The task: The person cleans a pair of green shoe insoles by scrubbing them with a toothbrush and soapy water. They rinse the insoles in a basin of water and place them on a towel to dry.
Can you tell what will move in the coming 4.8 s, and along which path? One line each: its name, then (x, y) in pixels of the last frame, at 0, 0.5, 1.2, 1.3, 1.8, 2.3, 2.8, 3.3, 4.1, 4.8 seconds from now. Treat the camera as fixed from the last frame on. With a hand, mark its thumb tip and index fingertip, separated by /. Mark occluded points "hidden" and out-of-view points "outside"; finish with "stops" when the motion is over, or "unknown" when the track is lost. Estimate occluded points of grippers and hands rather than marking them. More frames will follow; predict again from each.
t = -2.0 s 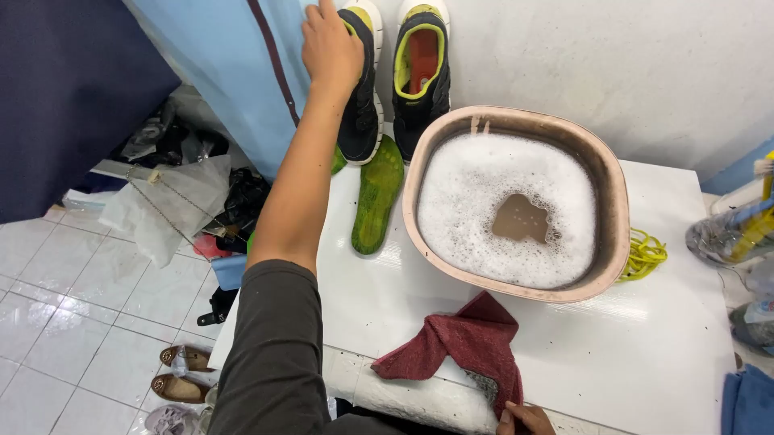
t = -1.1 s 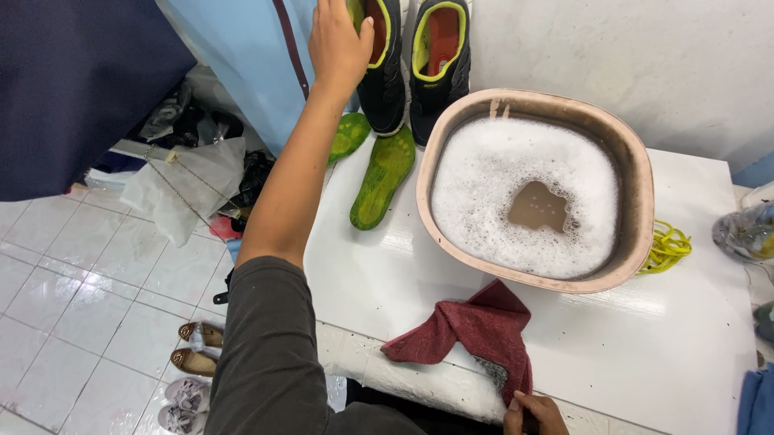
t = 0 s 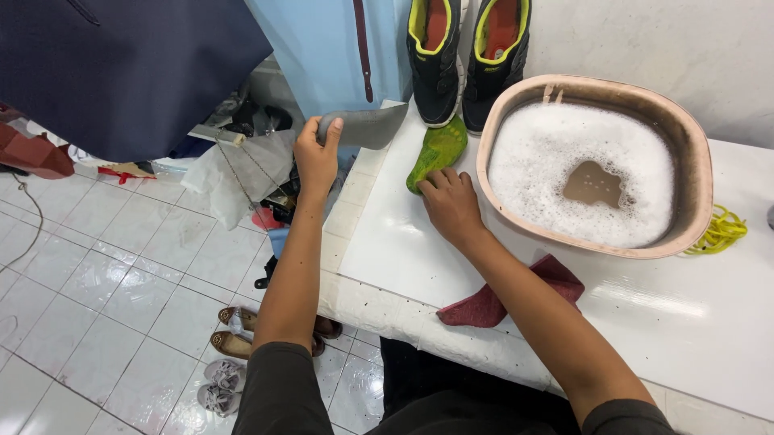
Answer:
green insole with pink logo: (360, 127) (370, 145) (380, 171) (378, 171) (380, 166) (381, 162) (381, 162) (376, 166) (353, 293) (150, 348)
green insole: (438, 155) (443, 154) (443, 161) (444, 161) (444, 159) (445, 169) (471, 214) (450, 259) (429, 297) (214, 358)
dark red cloth: (520, 296) (520, 296) (520, 296) (520, 296) (520, 296) (520, 296) (520, 296) (520, 296) (520, 296) (370, 312)
left hand: (333, 117)/(335, 132) (340, 130)/(340, 139) (377, 173)/(351, 175) (372, 177)/(350, 174) (367, 173)/(354, 150) (435, 134)/(437, 116) (386, 135)/(383, 124) (363, 199)/(336, 173) (350, 316)/(372, 297) (248, 374)/(218, 362)
right hand: (427, 195)/(422, 187) (436, 194)/(429, 186) (439, 210)/(430, 199) (439, 209)/(431, 198) (440, 198)/(433, 192) (444, 211)/(438, 208) (502, 255)/(505, 254) (490, 294)/(501, 266) (498, 352)/(500, 367) (376, 298)/(386, 273)

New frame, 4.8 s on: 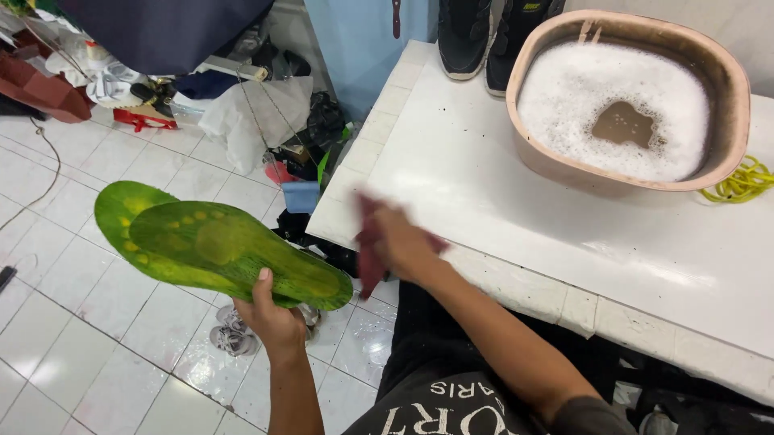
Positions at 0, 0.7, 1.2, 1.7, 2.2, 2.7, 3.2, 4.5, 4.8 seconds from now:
green insole with pink logo: (181, 233) (181, 234) (424, 192) (531, 243) (475, 187) (434, 136) stops
green insole: (239, 256) (246, 270) (461, 258) (567, 301) (587, 237) (533, 217) (500, 172) stops
dark red cloth: (385, 242) (346, 178) (692, 294) (758, 305) (758, 305) (737, 295) (648, 276) (678, 210) (650, 245)
left hand: (270, 276)/(241, 270) (284, 293)/(256, 278) (444, 279)/(441, 259) (544, 313)/(533, 287) (447, 185)/(442, 181) (492, 242)/(519, 224) (582, 330)/(583, 223) (648, 164)/(637, 156) (585, 231)/(598, 237)
right hand: (392, 223)/(403, 200) (337, 182)/(318, 180) (700, 293)/(741, 278) (555, 298)/(542, 284) (577, 269)/(587, 250) (756, 325)/outside (702, 297)/(682, 283) (759, 219)/outside (732, 312)/(745, 312)

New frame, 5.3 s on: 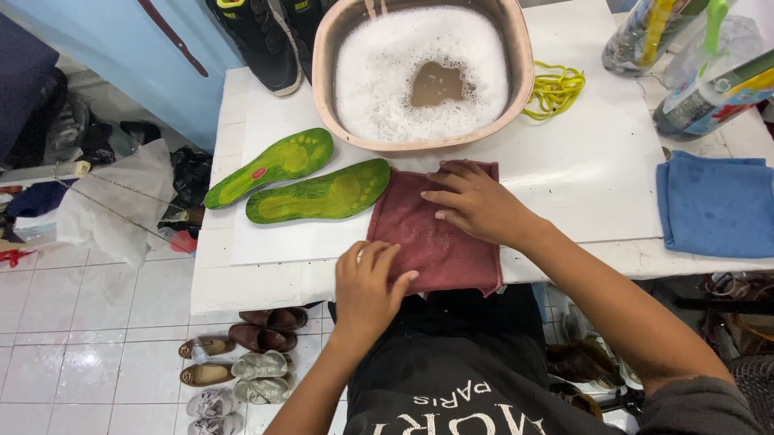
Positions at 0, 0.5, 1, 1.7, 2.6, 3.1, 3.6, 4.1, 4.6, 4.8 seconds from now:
green insole: (318, 195) (318, 195) (318, 195) (338, 190) (501, 239) stops
dark red cloth: (435, 230) (469, 241) (468, 230) (457, 230) stops
left hand: (417, 273)/(398, 249) (459, 259)/(415, 218) (437, 221)/(409, 183) (316, 211)/(315, 205) (326, 336)/(322, 313) (308, 310)/(284, 295) (418, 318)/(419, 303) (323, 338)/(306, 323) (367, 343)/(356, 339) (390, 344)/(388, 356)
right hand: (435, 211)/(424, 196) (494, 258)/(512, 227) (448, 209)/(461, 168) (419, 248)/(433, 201) (549, 233)/(529, 208) (541, 254)/(554, 243) (568, 265)/(576, 265) (565, 263)/(569, 259) (505, 275)/(528, 247) (509, 266)/(516, 237)

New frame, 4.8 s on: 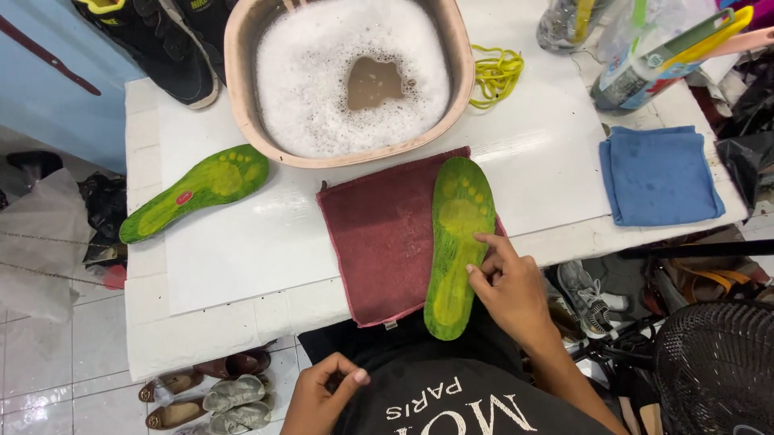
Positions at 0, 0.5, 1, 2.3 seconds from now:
green insole: (458, 247) (431, 220) (422, 219) (421, 223)
pink long-handled brush: (738, 46) (738, 46) outside (768, 28)
left hand: (364, 371)/(363, 383) (407, 281)/(401, 248) (391, 265)/(375, 234) (362, 251)/(358, 233)
right hand: (472, 269)/(476, 237) (515, 245)/(516, 217) outside/(758, 37) (742, 15)/(755, 37)

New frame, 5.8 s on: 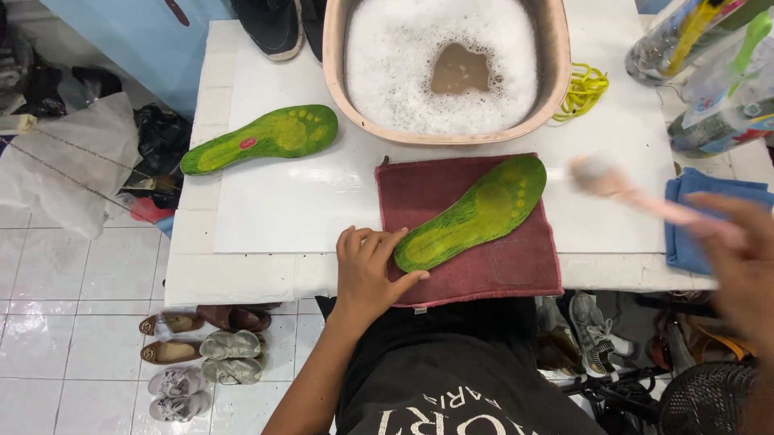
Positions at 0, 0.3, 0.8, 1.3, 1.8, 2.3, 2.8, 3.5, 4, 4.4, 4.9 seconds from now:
pink long-handled brush: (659, 208) (556, 227) (526, 244) (558, 215) (539, 237) (523, 258) (492, 271) (497, 241) (519, 222) (513, 234) (504, 234)
right hand: (640, 239)/(639, 212) (568, 235)/(558, 224) (512, 237)/(525, 244) (526, 218)/(541, 230) (520, 232)/(534, 238) (517, 247)/(530, 254) (490, 254)/(505, 266) (475, 241)/(490, 246) (488, 234)/(502, 240) (504, 224)/(519, 224) (495, 225)/(508, 225)

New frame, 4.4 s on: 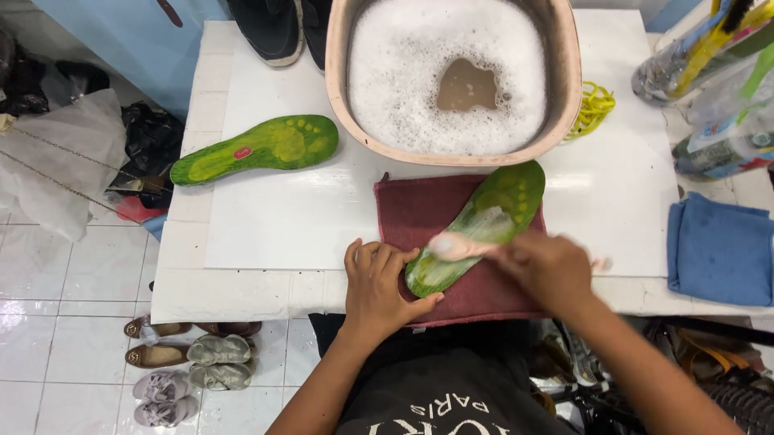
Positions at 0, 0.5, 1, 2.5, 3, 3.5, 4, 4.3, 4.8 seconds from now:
pink long-handled brush: (518, 255) (509, 255) (489, 269) (510, 229) (548, 222) (526, 241) (536, 260) (546, 253) (556, 251)
left hand: (437, 298)/(417, 253) (438, 297)/(415, 254) (437, 296)/(417, 252) (438, 295)/(410, 263) (440, 293)/(417, 254) (440, 293)/(417, 256) (432, 294)/(417, 249) (452, 284)/(433, 235) (436, 287)/(435, 231)
right hand: (509, 244)/(523, 245) (499, 245)/(513, 247) (473, 260)/(490, 266) (481, 235)/(493, 238) (522, 218)/(530, 226) (508, 234)/(517, 237) (511, 250)/(518, 251) (514, 242)/(521, 235) (521, 241)/(541, 251)

